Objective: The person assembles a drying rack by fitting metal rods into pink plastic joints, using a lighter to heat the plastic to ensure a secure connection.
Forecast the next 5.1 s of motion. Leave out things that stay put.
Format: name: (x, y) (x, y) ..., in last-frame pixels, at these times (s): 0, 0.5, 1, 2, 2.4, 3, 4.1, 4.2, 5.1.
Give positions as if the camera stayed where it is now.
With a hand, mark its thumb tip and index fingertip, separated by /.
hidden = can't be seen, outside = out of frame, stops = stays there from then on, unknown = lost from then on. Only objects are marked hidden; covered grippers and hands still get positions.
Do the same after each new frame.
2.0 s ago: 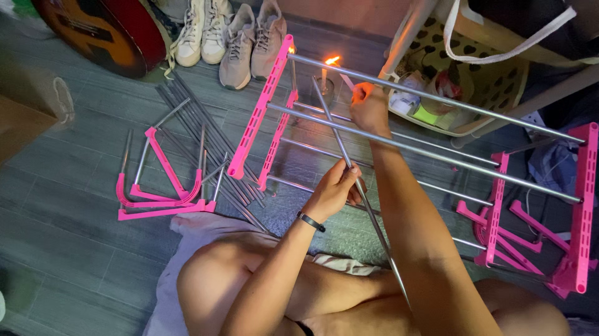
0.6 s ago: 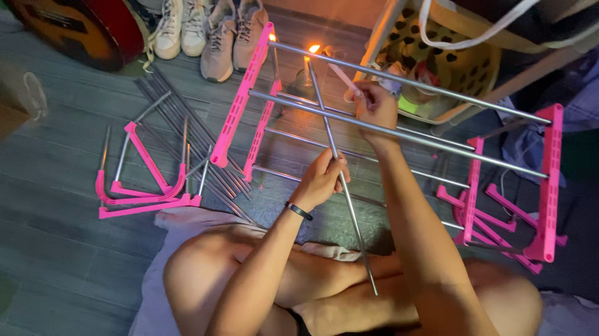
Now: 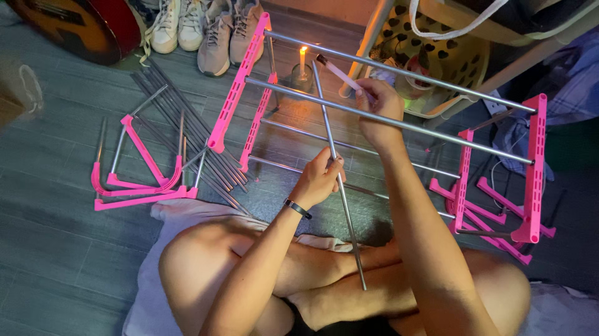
long silver metal rod: (338, 175) (337, 174) (338, 175) (323, 198) (322, 195) (322, 198) (320, 205) (320, 206) (315, 203)
translucent glue stick with burnt tip: (344, 77) (346, 77) (346, 80) (339, 125) (374, 86) (334, 87) stops
left hand: (342, 160)/(338, 165) (342, 161)/(339, 166) (342, 162)/(340, 168) (324, 189)/(328, 196) (322, 182)/(323, 171) (314, 169)/(322, 165) (309, 170)/(323, 168) (308, 170)/(322, 168) (301, 167)/(318, 169)
right hand: (358, 90)/(360, 83) (360, 88)/(360, 81) (359, 91)/(360, 85) (360, 139)/(359, 141) (393, 106)/(392, 97) (352, 99)/(356, 89) (349, 101)/(353, 88) (349, 102)/(353, 89) (348, 103)/(353, 93)

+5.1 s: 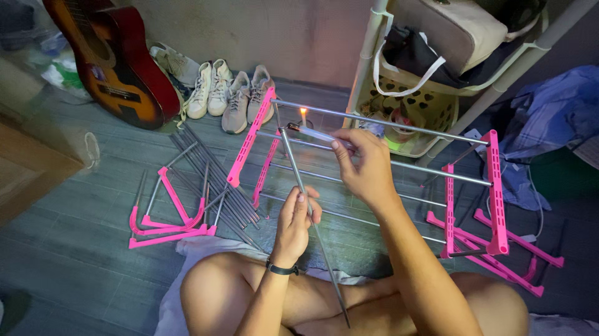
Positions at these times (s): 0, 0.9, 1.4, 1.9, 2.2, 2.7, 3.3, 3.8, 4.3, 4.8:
long silver metal rod: (314, 225) (311, 223) (309, 222) (319, 225) (333, 216) (360, 219) (351, 221) (354, 222) (360, 211) (365, 208)
translucent glue stick with burnt tip: (321, 136) (316, 140) (313, 144) (346, 110) (326, 166) (308, 187) (311, 182) (314, 184) (313, 178) (311, 174)
left hand: (301, 195)/(316, 198) (299, 194)/(311, 195) (296, 194)/(310, 199) (294, 188)/(306, 193) (300, 188)/(312, 190) (296, 189)/(306, 187) (293, 193)/(301, 192) (297, 195)/(307, 193) (240, 191)/(228, 182) (238, 179)/(233, 165)
right hand: (332, 143)/(335, 137) (328, 146)/(330, 141) (330, 145)/(322, 155) (357, 127)/(342, 136) (329, 178)/(336, 183) (314, 197)/(319, 191) (316, 196)/(318, 196) (316, 205)/(313, 196) (312, 197)/(310, 190) (312, 194)/(310, 187)

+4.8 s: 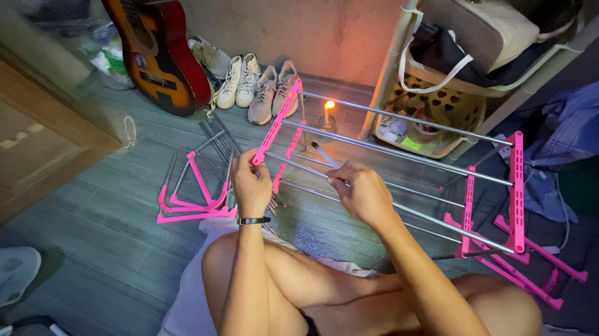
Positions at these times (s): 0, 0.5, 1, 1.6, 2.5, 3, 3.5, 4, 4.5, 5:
long silver metal rod: (382, 199) (391, 190) (393, 184) (389, 185) (390, 188) (391, 190) (388, 195) (389, 189) (393, 192) (386, 193)
translucent glue stick with burnt tip: (331, 162) (331, 156) (329, 152) (329, 156) (319, 163) (319, 163) (317, 163) (307, 153) (306, 155) (305, 157)
right hand: (331, 181)/(329, 176) (333, 175)/(331, 173) (335, 172)/(331, 169) (325, 177)/(331, 172) (323, 170)/(320, 169) (316, 173)/(321, 169) (323, 173)/(317, 172) (307, 169)/(308, 167) (312, 168)/(307, 168) (301, 171)/(304, 167)

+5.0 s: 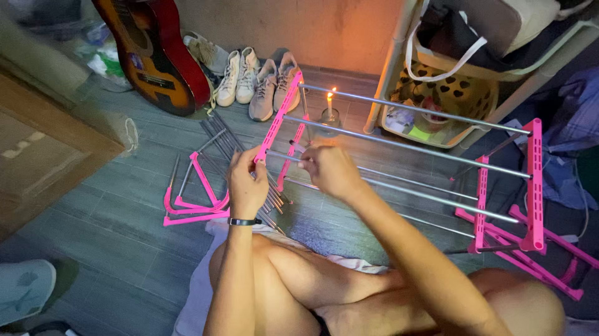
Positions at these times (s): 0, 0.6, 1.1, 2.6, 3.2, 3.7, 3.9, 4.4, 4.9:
translucent glue stick with burnt tip: (304, 150) hidden hidden (365, 153) (368, 154) (361, 151) (370, 118) (350, 73) (342, 77)
left hand: (259, 160)/(260, 145) (261, 160)/(263, 144) (261, 160)/(262, 146) (323, 180)/(320, 168) (336, 187)/(336, 182) (318, 183)/(319, 180) (323, 182)/(323, 181) (324, 145)/(323, 139) (316, 103)/(315, 95)
right hand: (301, 165)/(303, 161) (303, 163)/(303, 161) (296, 160)/(304, 159) (374, 173)/(366, 165) (376, 169)/(370, 162) (387, 168)/(375, 150) (394, 136)/(389, 119) (363, 77)/(362, 71) (351, 84)/(353, 78)

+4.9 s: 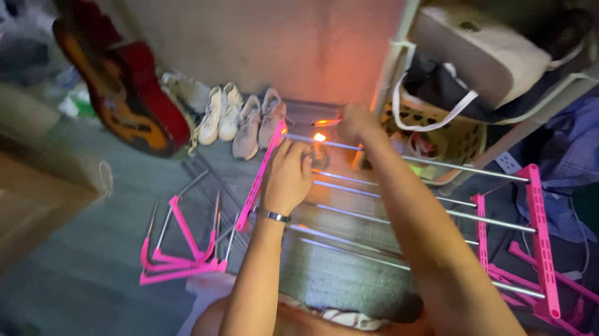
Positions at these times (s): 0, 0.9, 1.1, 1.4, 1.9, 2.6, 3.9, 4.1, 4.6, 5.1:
long silver metal rod: (384, 254) (384, 254) (384, 254) (384, 254) (384, 254) (384, 254) (384, 254) (384, 254) (384, 254) (383, 241)
translucent glue stick with burnt tip: (330, 122) (328, 133) (330, 132) (329, 133) (330, 132) (329, 134) (353, 117) (404, 141) (577, 250) outside
left hand: (308, 158)/(306, 150) (300, 123)/(302, 119) (303, 123)/(304, 118) (307, 122)/(308, 117) (308, 125)/(309, 121) (308, 125)/(311, 120) (307, 123)/(309, 116) (339, 138)/(339, 133) (477, 231)/(480, 225) (533, 288)/(529, 274)
right hand: (340, 129)/(342, 123) (340, 126)/(342, 120) (343, 130)/(342, 123) (339, 132)/(341, 125) (339, 126)/(340, 123) (342, 132)/(340, 127) (369, 125)/(365, 115) (425, 155)/(423, 141) (585, 264)/(582, 257) outside

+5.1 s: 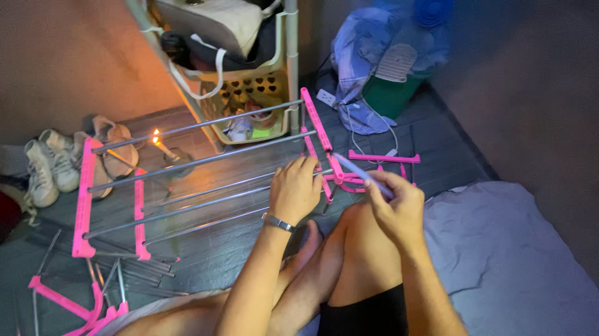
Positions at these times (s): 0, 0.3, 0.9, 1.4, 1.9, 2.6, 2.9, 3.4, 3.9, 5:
translucent glue stick with burnt tip: (362, 175) (365, 183) (362, 187) (363, 188) (364, 193) (364, 192) (365, 190) (364, 179) (364, 184) (367, 187)
right hand: (367, 180)/(370, 173) (371, 190)/(373, 183) (372, 195)/(375, 188) (372, 197)/(374, 189) (372, 201)/(374, 193) (374, 200)/(376, 192) (374, 198)/(376, 190) (373, 184)/(377, 179) (376, 186)/(377, 186) (386, 194)/(380, 195)

